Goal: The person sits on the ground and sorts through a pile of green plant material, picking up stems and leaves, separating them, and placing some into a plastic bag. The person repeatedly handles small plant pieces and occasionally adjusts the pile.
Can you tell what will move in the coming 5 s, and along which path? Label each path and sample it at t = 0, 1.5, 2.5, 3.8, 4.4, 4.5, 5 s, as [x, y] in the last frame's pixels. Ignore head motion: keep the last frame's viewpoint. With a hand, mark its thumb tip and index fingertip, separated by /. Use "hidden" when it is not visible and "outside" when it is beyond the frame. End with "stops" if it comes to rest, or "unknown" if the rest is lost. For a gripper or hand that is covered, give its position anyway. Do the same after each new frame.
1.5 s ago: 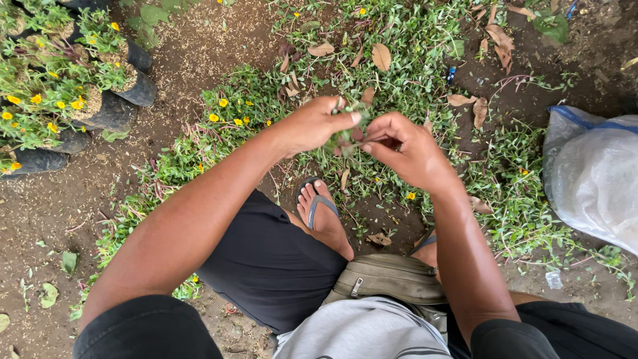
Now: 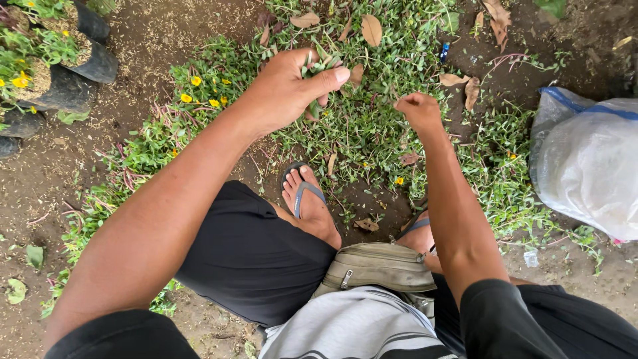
bunch of green plant cuttings: [319, 75] [334, 82] [304, 64] [302, 45] [311, 48] [314, 50] [331, 69]
left hand: [344, 75]/[335, 83] [359, 82]/[357, 86] [305, 26]/[315, 37] [333, 47]/[322, 55] [337, 55]/[329, 58] [338, 61]/[331, 62] [359, 96]/[348, 81]
right hand: [396, 105]/[399, 103] [362, 111]/[365, 108] [404, 95]/[400, 95] [424, 129]/[426, 127] [417, 91]/[415, 88] [420, 86]/[417, 83] [397, 83]/[394, 75]

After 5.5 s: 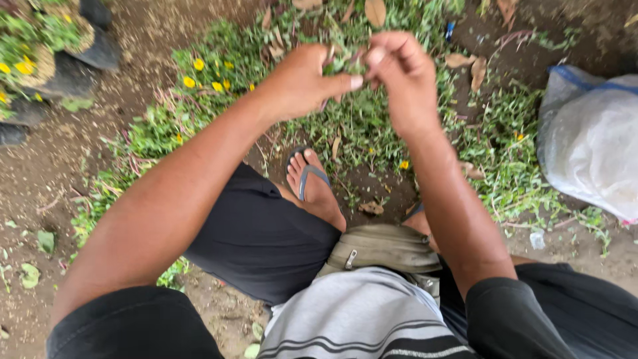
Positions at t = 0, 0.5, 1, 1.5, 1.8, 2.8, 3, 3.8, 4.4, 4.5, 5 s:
bunch of green plant cuttings: [344, 62] [294, 40] [263, 4] [278, 9] [323, 48] outside outside [287, 16] outside outside [333, 38]
green sprig with thin stem: hidden hidden hidden [401, 74] [373, 74] hidden hidden hidden hidden hidden hidden
left hand: [359, 83]/[351, 78] [327, 31]/[323, 39] outside/[289, 10] [308, 13]/[304, 28] [345, 56]/[341, 56] outside/[283, 2] outside/[290, 1] [320, 25]/[315, 28] [293, 3]/[291, 6] [294, 5]/[292, 7] [355, 46]/[354, 58]
right hand: [377, 53]/[375, 47] [377, 68]/[377, 60] [392, 94]/[393, 86] [407, 69]/[403, 67] [374, 80]/[383, 72] [414, 52]/[418, 43] [399, 53]/[404, 38] [384, 107]/[383, 97] [433, 69]/[432, 60] [434, 65]/[433, 58] [420, 59]/[420, 49]

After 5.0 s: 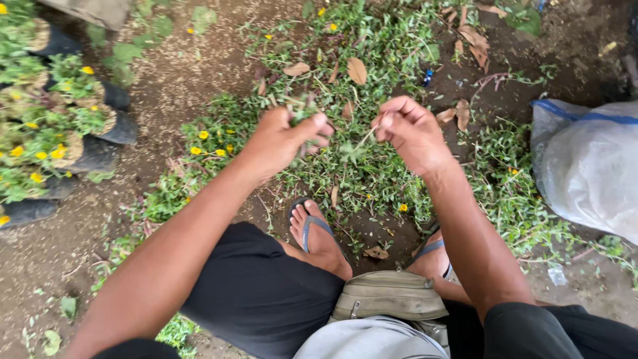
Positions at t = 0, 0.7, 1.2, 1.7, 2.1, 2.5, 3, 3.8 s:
bunch of green plant cuttings: [302, 112] [303, 123] [300, 100] [301, 98] [304, 135] [294, 128] [282, 102] [312, 110]
left hand: [321, 117]/[324, 125] [323, 131]/[323, 137] [324, 106]/[323, 111] [325, 112]/[324, 110] [326, 154]/[324, 148] [313, 143]/[308, 143] [305, 112]/[303, 110] [334, 120]/[323, 130]
right hand: [387, 118]/[386, 110] [406, 105]/[404, 100] [425, 105]/[428, 104] [407, 101]/[403, 97] [324, 139]/[323, 128] [401, 112]/[404, 107] [413, 112]/[417, 112] [327, 134]/[325, 133]

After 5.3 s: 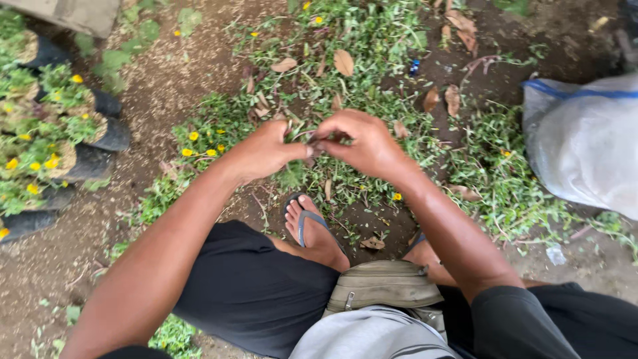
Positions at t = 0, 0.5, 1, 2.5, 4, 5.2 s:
bunch of green plant cuttings: [297, 137] [263, 127] [267, 122] [284, 141] [282, 120] [279, 113]
small dry brown leaf: [401, 130] [401, 130] [401, 130] [401, 130] [372, 153] [341, 122]
left hand: [307, 151]/[302, 150] [283, 141]/[275, 142] [287, 135]/[282, 130] [302, 156]/[296, 155] [301, 136]/[298, 130] [297, 129]/[296, 125]
right hand: [318, 146]/[317, 136] [415, 116]/[419, 115] [421, 115]/[421, 117] [310, 147]/[313, 138] [379, 147]/[375, 147] [416, 127]/[420, 120]

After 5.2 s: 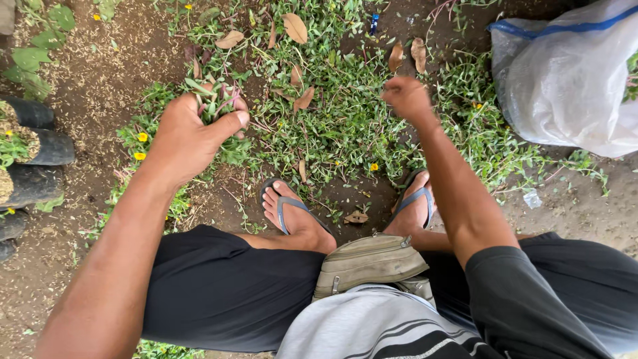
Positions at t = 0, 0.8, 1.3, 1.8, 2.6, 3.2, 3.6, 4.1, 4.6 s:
bunch of green plant cuttings: [217, 103] [212, 108] [212, 103] [208, 101] [203, 95] [217, 99] [203, 90] [184, 93] [16, 251]
green sprig with thin stem: hidden hidden hidden hidden hidden [342, 62] [238, 108] hidden hidden
left hand: [242, 119]/[241, 114] [236, 120]/[236, 117] [236, 117]/[235, 113] [235, 114]/[232, 110] [232, 105]/[229, 100] [243, 108]/[240, 101] [220, 101]/[221, 93] [212, 101]/[212, 94] [14, 248]/[1, 246]
right hand: [384, 92]/[388, 84] [433, 39]/[436, 37] [373, 77]/[372, 75] [428, 36]/[426, 36] [412, 29]/[422, 18] [355, 75]/[353, 72] [257, 120]/[255, 118] [268, 123]/[264, 112] [331, 83]/[328, 83]

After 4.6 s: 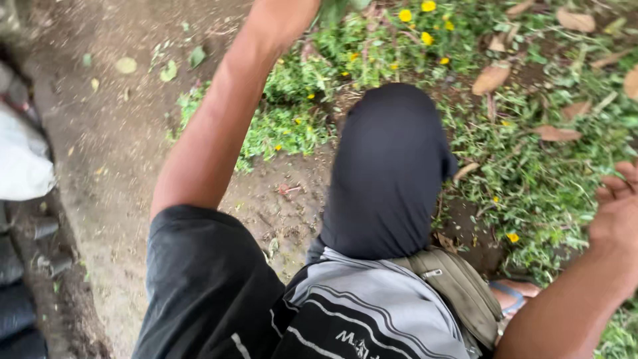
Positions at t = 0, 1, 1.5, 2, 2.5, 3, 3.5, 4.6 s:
bunch of green plant cuttings: [337, 8] [506, 91] [500, 75] outside outside outside stops
left hand: [340, 5]/outside [488, 107]/[531, 32] [496, 89]/[501, 69] outside outside [452, 115]/[448, 108] [420, 198]/[413, 185] [514, 173]/[526, 158]
right hand: outside/[633, 167] [515, 91]/[522, 78] [532, 104]/[545, 87] [460, 156]/[457, 150] [457, 169]/[454, 164] [480, 151]/[472, 146] [493, 157]/[484, 150] outside

